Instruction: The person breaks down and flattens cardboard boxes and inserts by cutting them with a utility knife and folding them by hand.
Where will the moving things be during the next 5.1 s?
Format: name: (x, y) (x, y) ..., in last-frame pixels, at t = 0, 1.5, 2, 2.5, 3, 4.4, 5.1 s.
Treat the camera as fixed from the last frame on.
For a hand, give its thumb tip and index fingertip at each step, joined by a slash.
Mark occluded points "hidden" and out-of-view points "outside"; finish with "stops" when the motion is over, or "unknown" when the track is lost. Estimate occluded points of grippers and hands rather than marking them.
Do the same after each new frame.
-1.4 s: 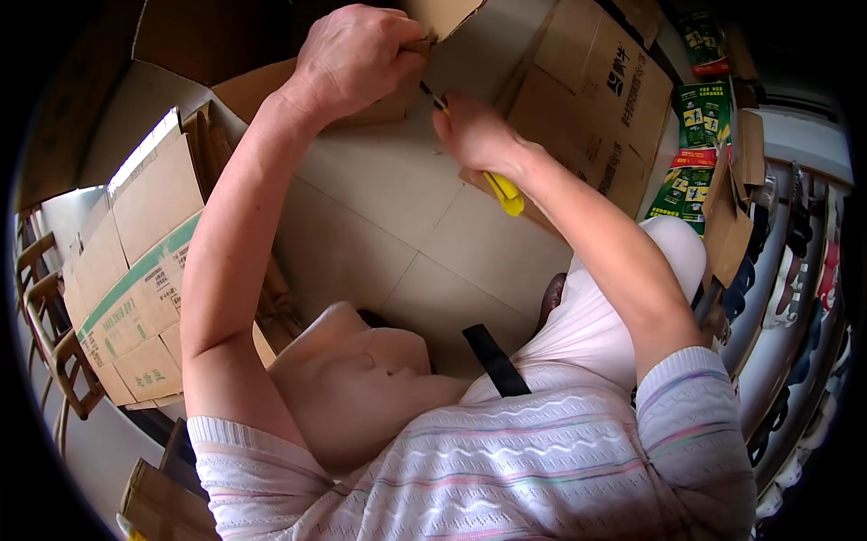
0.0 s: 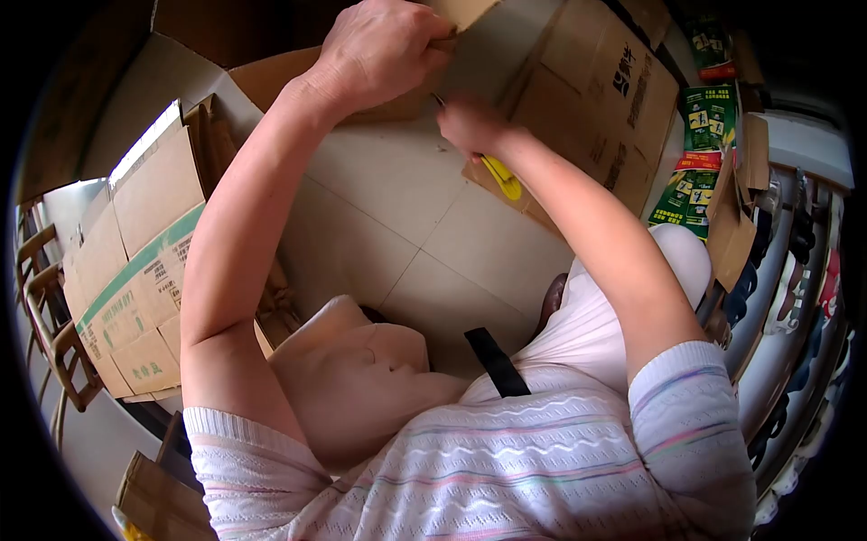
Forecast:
yellow utility knife: (488, 162) (481, 179) (477, 178) (473, 167) (468, 166) (501, 92) (722, 96)
cardboard box with red logo: (298, 41) (295, 40) (290, 44) (306, 40) (304, 42) outside outside
left hand: (432, 49)/(426, 46) (424, 58)/(417, 47) (425, 55)/(428, 42) (436, 53)/(441, 46) (434, 52)/(441, 44) (363, 124)/(372, 105) (111, 132)/(112, 108)
right hand: (448, 122)/(455, 137) (440, 127)/(449, 134) (442, 140)/(449, 156) (431, 121)/(438, 135) (429, 129)/(436, 139) (467, 25)/(472, 25) (697, 16)/(694, 12)

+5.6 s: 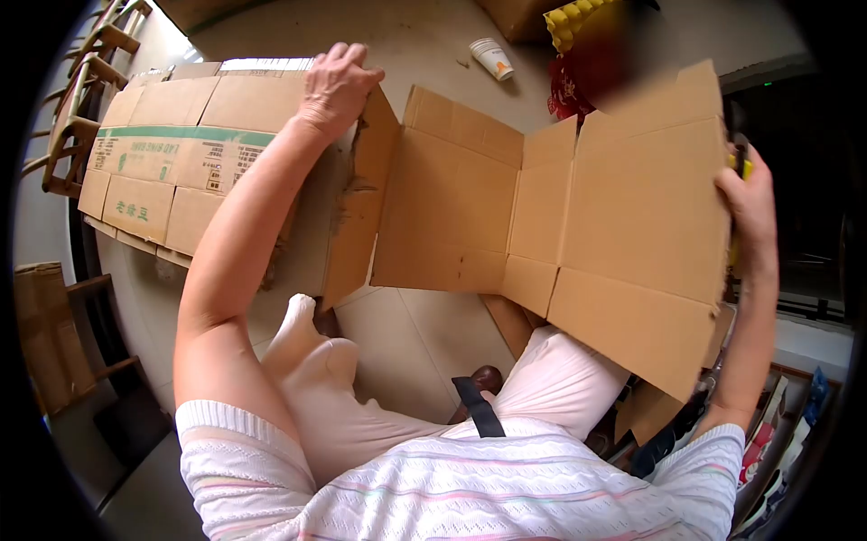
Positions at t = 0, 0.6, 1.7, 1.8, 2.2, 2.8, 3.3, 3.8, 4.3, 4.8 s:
yellow utility knife: (740, 169) (583, 249) hidden hidden hidden (242, 138) (300, 115) (342, 159) (459, 231) (551, 208)
cardboard box with red logo: (535, 216) (459, 206) (588, 60) (576, 9) hidden (162, 165) (179, 164) (191, 169) (181, 176) (194, 152)
left hand: (363, 75)/(378, 70) (351, 169)/(354, 144) (363, 132)/(351, 112) (354, 131)/(348, 112) (235, 103)/(238, 104) (136, 247)/(146, 242) (165, 242)/(166, 243) (167, 245)/(174, 247) (173, 248)/(184, 261) (212, 146)/(206, 133)
right hand: (729, 169)/(723, 148) (565, 223)/(580, 216) (720, 183)/(720, 153) (734, 152)/(735, 123) unknown

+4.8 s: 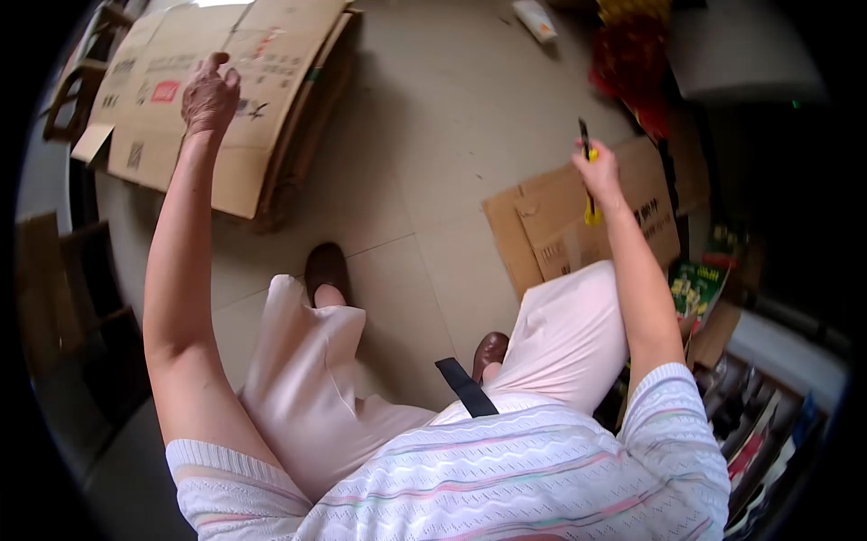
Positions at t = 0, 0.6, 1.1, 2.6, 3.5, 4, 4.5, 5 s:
yellow utility knife: (591, 176) (682, 264) (665, 262) (737, 300) (654, 196) (629, 221) (746, 149) (731, 67)
cardboard box with black print: (596, 223) (613, 235) (644, 244) (690, 234) (605, 89) (637, 74) (604, 94) (625, 90)
left hand: (233, 69)/(228, 55) (531, 209)/(522, 200) (586, 243)/(583, 233) (680, 183)/(670, 164) (391, 70)/(367, 70) (594, 149)/(569, 67) (526, 241)/(549, 148) (500, 78)/(527, 97)
right hand: (575, 158)/(578, 147) (684, 239)/(687, 234) (664, 231)/(667, 231) (749, 278)/(754, 257) (658, 161)/(658, 136) (609, 207)/(606, 183) (746, 114)/(749, 101) (724, 79)/(728, 67)

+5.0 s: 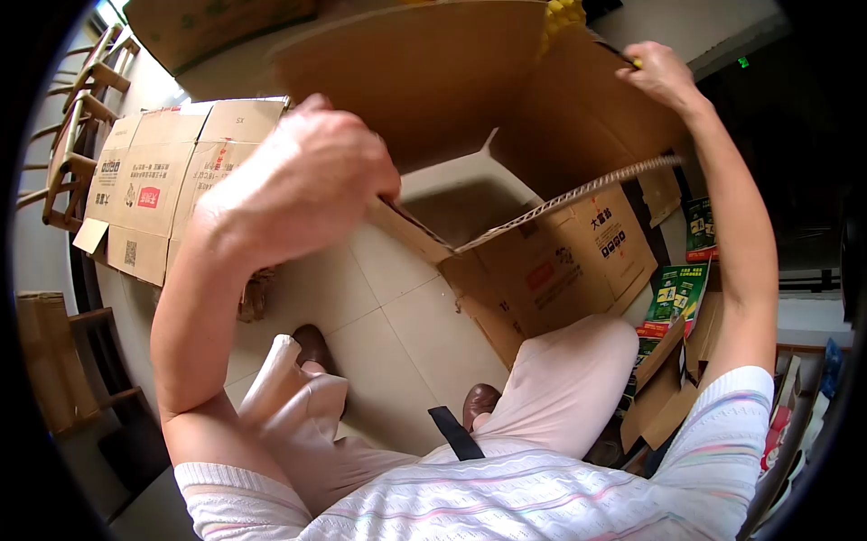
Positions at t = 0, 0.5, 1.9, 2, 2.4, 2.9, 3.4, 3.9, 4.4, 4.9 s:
yellow utility knife: (629, 60) (631, 143) (529, 290) (522, 280) (531, 262) (538, 248) (542, 244) (537, 259) (527, 275) (527, 306)
cardboard box with black print: (488, 142) (450, 129) (453, 137) (454, 135) (425, 149) (426, 141) (429, 135) (422, 129) (424, 132) (430, 129)
left hand: (337, 190)/(371, 194) (461, 141)/(495, 76) (417, 183)/(441, 173) (410, 201)/(448, 184) (455, 245)/(451, 192) (453, 221)/(455, 192) (463, 208)/(461, 193) (462, 213)/(460, 201) (454, 226)/(451, 213) (464, 250)/(467, 235)
right hand: (624, 76)/(628, 60) (601, 119)/(605, 121) (511, 258)/(514, 267) (505, 247)/(512, 260) (510, 235)/(514, 244) (518, 234)/(530, 245) (526, 234)/(537, 245) (510, 236)/(520, 243) (499, 249)/(505, 256) (485, 261)/(489, 266)

